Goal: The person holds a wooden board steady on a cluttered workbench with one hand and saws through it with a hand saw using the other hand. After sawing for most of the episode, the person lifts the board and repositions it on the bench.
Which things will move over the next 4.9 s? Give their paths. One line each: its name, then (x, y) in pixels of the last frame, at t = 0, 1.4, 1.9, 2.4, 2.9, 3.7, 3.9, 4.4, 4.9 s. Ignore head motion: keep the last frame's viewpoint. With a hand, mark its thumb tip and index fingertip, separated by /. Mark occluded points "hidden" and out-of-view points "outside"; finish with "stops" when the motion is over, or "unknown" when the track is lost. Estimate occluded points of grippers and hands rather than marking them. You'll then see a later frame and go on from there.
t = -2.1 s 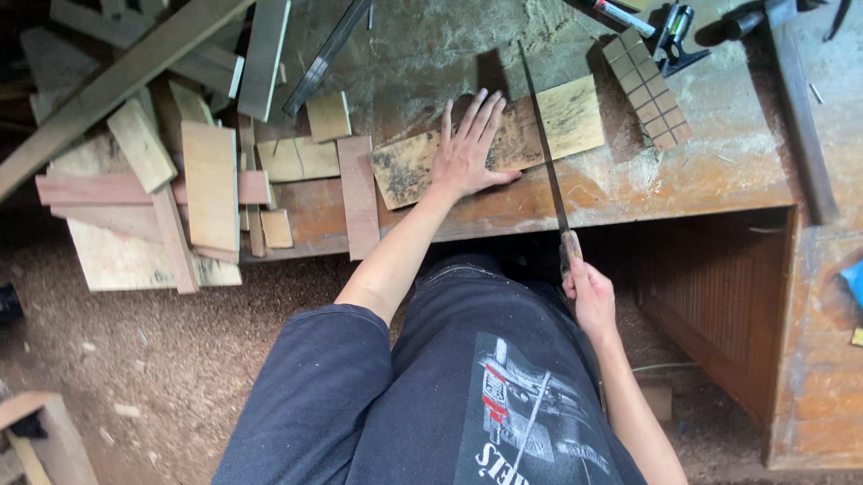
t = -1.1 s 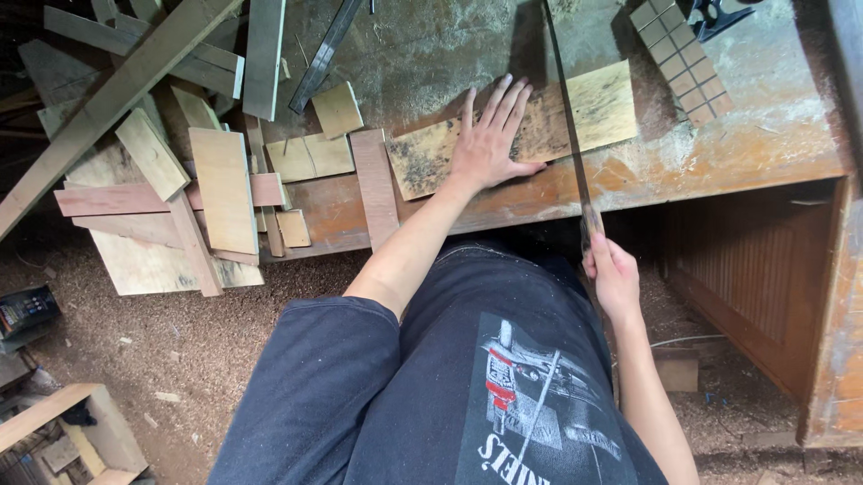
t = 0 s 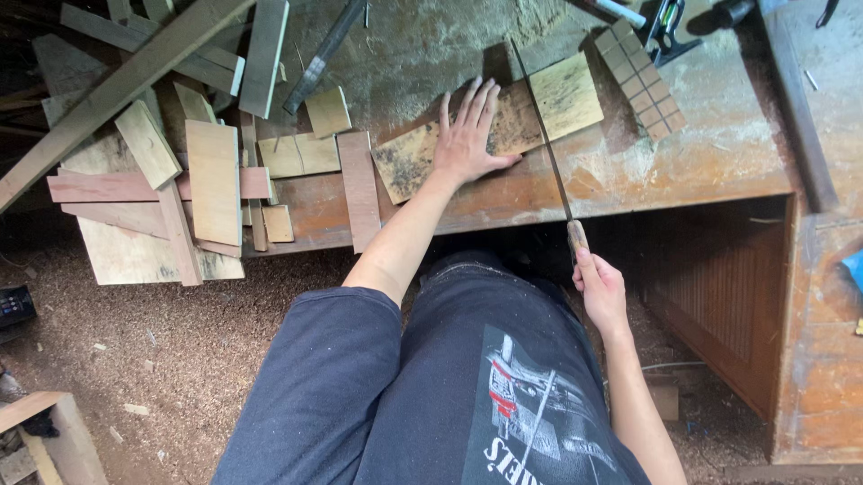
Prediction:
stained wooden board: (491, 128) (492, 132) (493, 135) (495, 143) (495, 143) (494, 145) (496, 144) (493, 143) (489, 128)
hand saw: (552, 159) (555, 173) (560, 174) (569, 170) (575, 172) (556, 184) (552, 188) (550, 182) (553, 170)
left hand: (519, 164)/(493, 84) (525, 165)/(503, 92) (514, 132)/(500, 89) (513, 83)/(556, 55) (414, 22)/outside (527, 184)/(525, 102) (529, 179)/(525, 100) (529, 173)/(513, 87) (526, 129)/(513, 80)
right hand: (582, 250)/(574, 276) (579, 259)/(573, 284) (592, 256)/(587, 282) (607, 258)/(601, 281) (608, 265)/(602, 288) (570, 284)/(560, 306) (561, 283)/(550, 304) (559, 281)/(548, 305) (569, 278)/(560, 300)

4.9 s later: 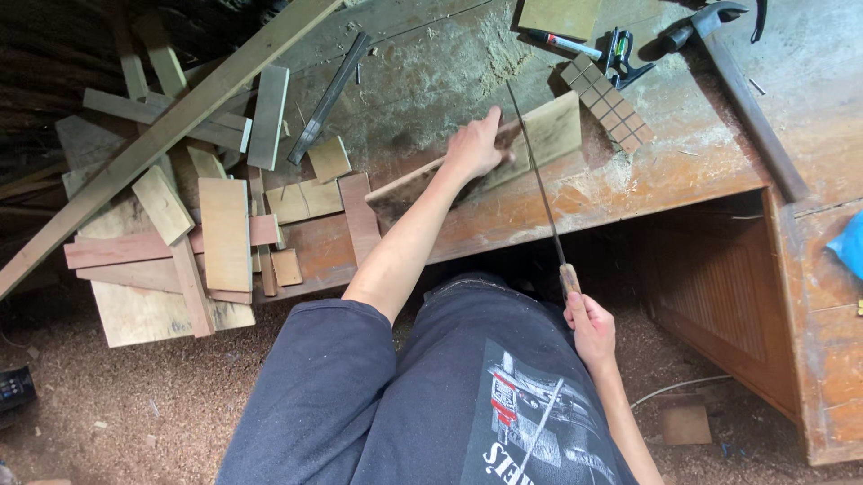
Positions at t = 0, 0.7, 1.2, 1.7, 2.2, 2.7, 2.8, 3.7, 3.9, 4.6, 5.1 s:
stained wooden board: (477, 162) (487, 171) (487, 168) (483, 75) (515, 132) (547, 163) (551, 159) (592, 141) (597, 151) (583, 195) (584, 154)
hand saw: (542, 193) (577, 225) (605, 240) (655, 115) (616, 62) (625, 70) (661, 64) (794, 71) (779, 55) (764, 109) (765, 97)
left hand: (511, 158)/(494, 117) (513, 167)/(506, 163) (509, 158)/(509, 143) (486, 82)/(477, 59) (487, 125)/(503, 108) (449, 92)/(469, 74) (436, 91)/(457, 73) (430, 155)/(443, 143) (432, 171)/(445, 151) (412, 235)/(433, 211) (432, 195)/(438, 160)
right hand: (573, 293)/(567, 316) (629, 323)/(626, 353) (660, 346)/(660, 368) (640, 260)/(636, 275) (582, 226)/(603, 218) (652, 209)/(675, 199) (677, 198)/(692, 185) (759, 171)/(760, 149) (769, 157)/(757, 134) (759, 174)/(744, 128) (742, 178)/(736, 140)

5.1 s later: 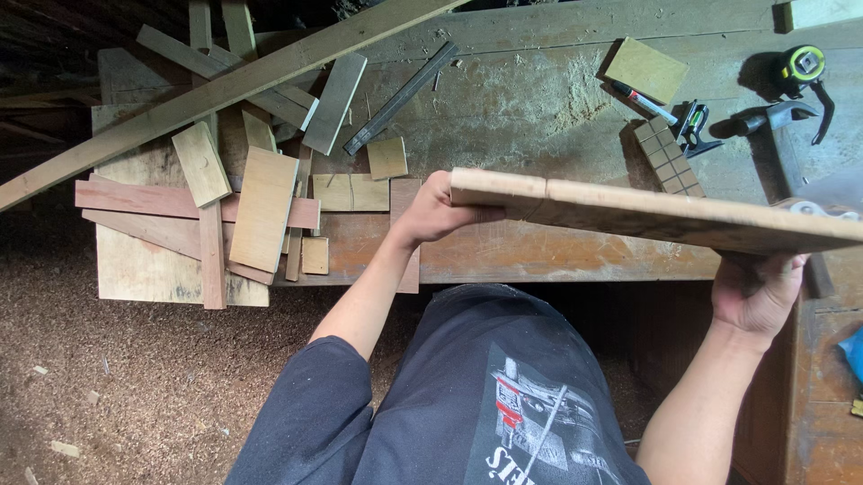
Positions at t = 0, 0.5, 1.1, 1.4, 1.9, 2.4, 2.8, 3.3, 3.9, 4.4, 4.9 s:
stained wooden board: (653, 213) (620, 196) (617, 189) (614, 206) (612, 206) (596, 212) (598, 207) (581, 196) (629, 207) (612, 255) (614, 248)
hand saw: (829, 199) (817, 213) (800, 225) (800, 246) (779, 199) (742, 191) (730, 248) (739, 222) (778, 159) (754, 228) (755, 226)
wood block with grid cuts: (669, 158) (669, 158) (669, 158) (669, 158) (669, 158) (669, 158) (669, 158) (669, 158) (663, 180) (660, 193) (610, 198)
left hand: (497, 219)/(511, 186) (481, 160)/(494, 147) (479, 152)/(489, 145) (489, 163)/(493, 151) (496, 166)/(491, 153) (505, 150)/(494, 156) (518, 146)/(499, 154) (568, 74)/(550, 87) (724, 132)/(739, 105) (635, 164)/(664, 161) (595, 206)/(610, 179)
right hand: (793, 269)/(790, 231) (746, 246)/(750, 239) (728, 263)/(741, 274) (718, 281)/(737, 289) (705, 269)/(721, 287) (681, 276)/(695, 291) (655, 310)/(666, 332) (651, 270)/(676, 276) (633, 232)/(653, 233) (623, 275)/(634, 283) (624, 271)/(637, 285)

